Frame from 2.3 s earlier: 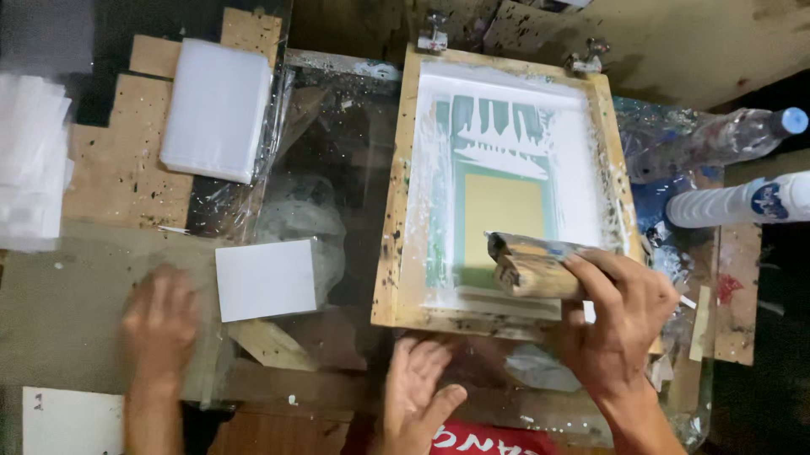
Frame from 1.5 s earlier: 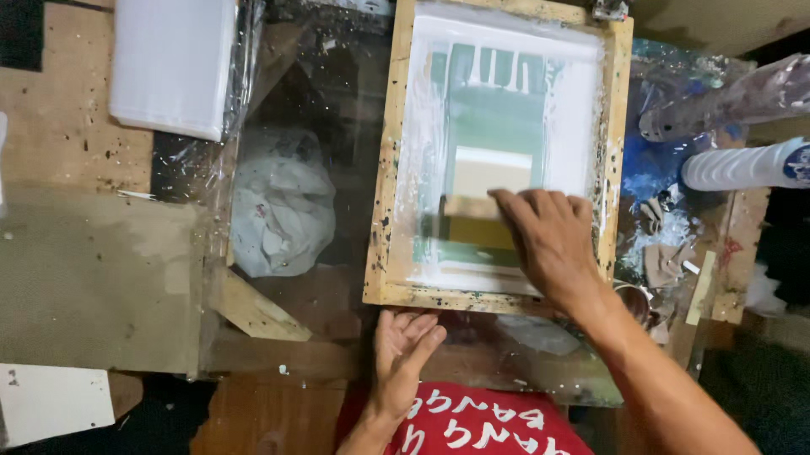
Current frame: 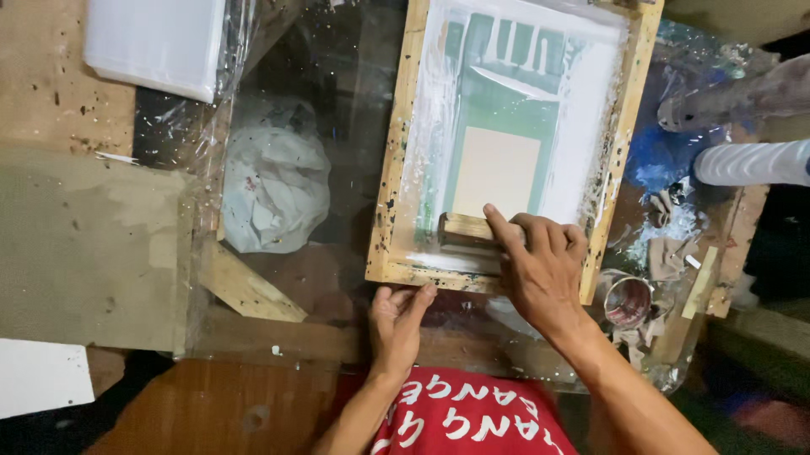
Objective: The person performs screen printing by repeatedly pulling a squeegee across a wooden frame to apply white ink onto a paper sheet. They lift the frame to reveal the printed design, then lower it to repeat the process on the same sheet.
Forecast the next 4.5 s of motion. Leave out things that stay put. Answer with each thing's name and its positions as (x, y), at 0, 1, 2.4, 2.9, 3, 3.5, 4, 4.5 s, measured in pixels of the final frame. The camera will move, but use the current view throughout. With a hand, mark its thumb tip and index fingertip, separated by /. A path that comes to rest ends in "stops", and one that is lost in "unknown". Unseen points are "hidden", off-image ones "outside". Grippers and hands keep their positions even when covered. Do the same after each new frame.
wooden squeegee: (491, 233) (496, 225) hidden hidden hidden outside outside outside
wooden screen printing frame: (509, 139) (512, 145) hidden hidden hidden (707, 54) (725, 55) (710, 57)
left hand: (430, 295)/(417, 297) (440, 294)/(426, 295) (466, 117)/(459, 124) (415, 124)/(406, 124) (373, 122)/(347, 122) (406, 99)/(419, 105) (415, 103)/(421, 115) (428, 142)/(435, 153)

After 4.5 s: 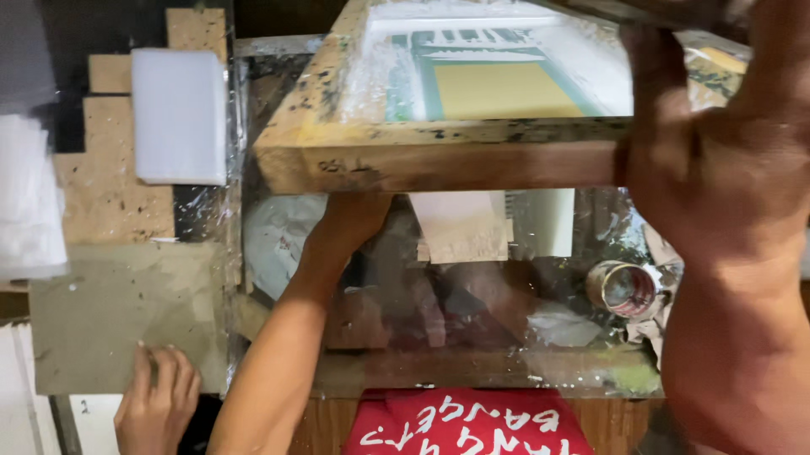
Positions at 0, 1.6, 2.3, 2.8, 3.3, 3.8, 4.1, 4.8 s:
wooden squeegee: (671, 15) (677, 18) (678, 18) (676, 20) (686, 21) (650, 40) (561, 174) (604, 84)
wooden screen printing frame: (500, 88) (511, 93) (501, 96) (500, 96) (497, 96) (495, 104) (476, 128) (500, 123)
white printed sheet: (449, 212) (93, 349) hidden hidden hidden hidden hidden hidden
left hand: (391, 185)/(404, 193) (303, 296)/(309, 284) (460, 274)/(454, 237) (452, 265)/(451, 250) (452, 262)/(451, 246) (457, 270)/(453, 251) (456, 335)/(425, 294) (539, 281)/(518, 245)
right hand: (654, 26)/outside (680, 77)/(677, 157) (677, 86)/(681, 86) (671, 68)/(685, 98) (676, 67)/(655, 135) (657, 91)/(674, 134) (595, 232)/(624, 157) (631, 105)/(676, 49)

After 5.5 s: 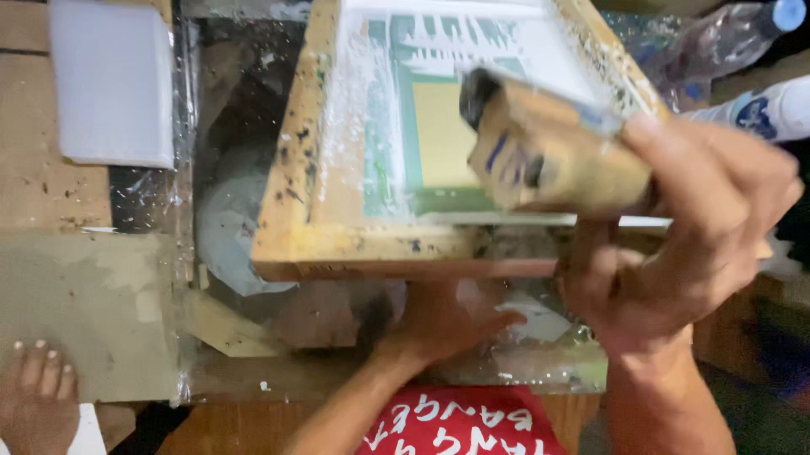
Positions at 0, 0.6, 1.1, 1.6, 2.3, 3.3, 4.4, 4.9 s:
wooden squeegee: (563, 152) (441, 49) (442, 245) (441, 238) (442, 241) (437, 201) (476, 211) (547, 138)
wooden screen printing frame: (475, 126) (451, 152) (449, 149) (446, 146) (448, 148) (450, 148) (428, 150) (453, 116)
left hand: (517, 319)/(507, 270) (406, 328)/(394, 321) (405, 327)/(392, 332) (404, 325)/(394, 331) (400, 310)/(385, 323) (403, 309)/(392, 318) (403, 344)/(389, 327) (391, 141)/(392, 134)
right hand: (618, 193)/(648, 134) (470, 80)/(450, 49) (470, 250)/(447, 225) (469, 245)/(447, 220) (469, 261)/(440, 225) (457, 223)/(435, 183) (513, 221)/(499, 189) unknown

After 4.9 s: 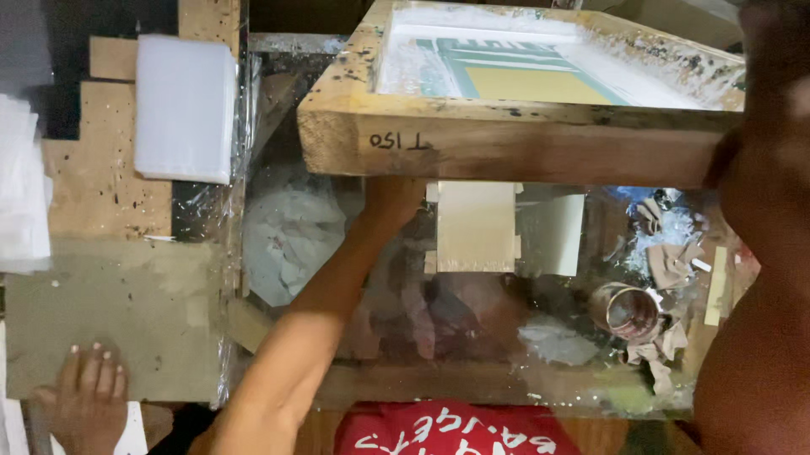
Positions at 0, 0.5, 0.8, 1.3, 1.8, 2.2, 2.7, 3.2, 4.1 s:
wooden squeegee: (594, 173) (686, 88) (757, 24) (693, 68) (533, 255) (485, 64) (471, 111) (492, 289) (476, 250)
wooden screen printing frame: (503, 150) (530, 119) (547, 99) (552, 120) (497, 170) (489, 180) (488, 176) stops
white printed sheet: hidden hidden hidden (342, 256) (251, 269) (251, 269) hidden hidden hidden
left hand: (432, 168)/(432, 161) (365, 183)/(402, 177) (399, 196)/(425, 191) (269, 232)/(260, 219) (448, 358)/(408, 338) (448, 329)/(418, 335) (444, 347)/(425, 339) (448, 345)/(435, 329) (438, 328)/(434, 332)

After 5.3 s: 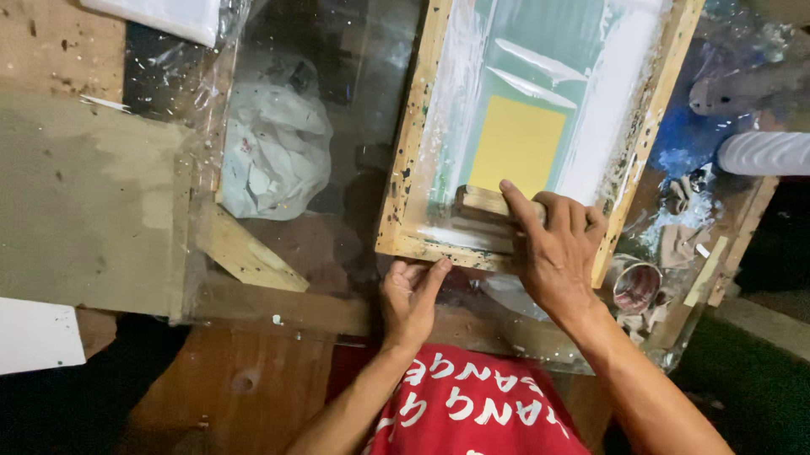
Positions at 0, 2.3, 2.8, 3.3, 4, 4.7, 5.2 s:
wooden squeegee: (506, 206) hidden hidden hidden (542, 227) outside (532, 168)
wooden screen printing frame: (534, 120) hidden hidden (582, 96) (567, 106) (541, 116) (551, 102)
white printed sheet: hidden hidden (413, 202) (153, 213) (144, 221) stops
left hand: (446, 271)/(435, 276) (397, 102)/(366, 120) (340, 133)/(339, 125) (117, 264)/(43, 272) (454, 302)/(429, 295) (442, 287)/(425, 276) (444, 290)/(428, 271)

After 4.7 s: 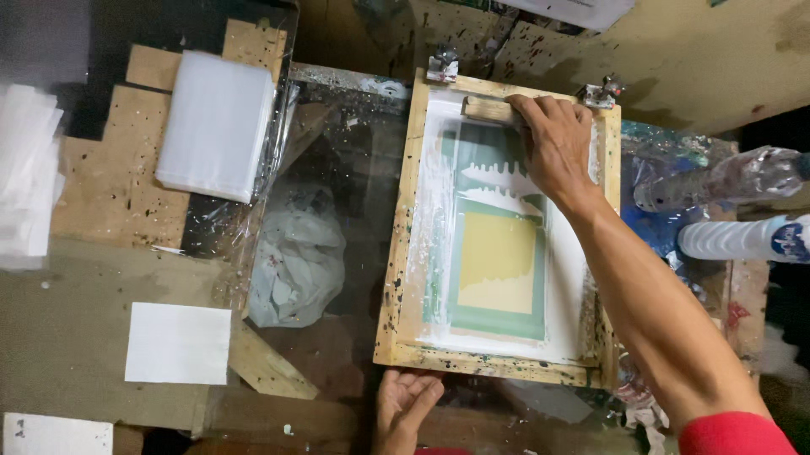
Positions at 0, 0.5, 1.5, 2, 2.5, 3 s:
wooden squeegee: (504, 111) (493, 278) (505, 192) (486, 308) (496, 187) (485, 290)
left hand: (436, 389)/(421, 379) (434, 393)/(420, 374) (436, 381)/(423, 365) (434, 371)/(422, 378) (442, 370)/(430, 370) (444, 366)/(432, 369)
right hand: (529, 128)/(513, 108) (509, 291)/(498, 268) (528, 213)/(517, 176) (511, 329)/(487, 295) (509, 215)/(501, 174) (501, 314)/(486, 278)

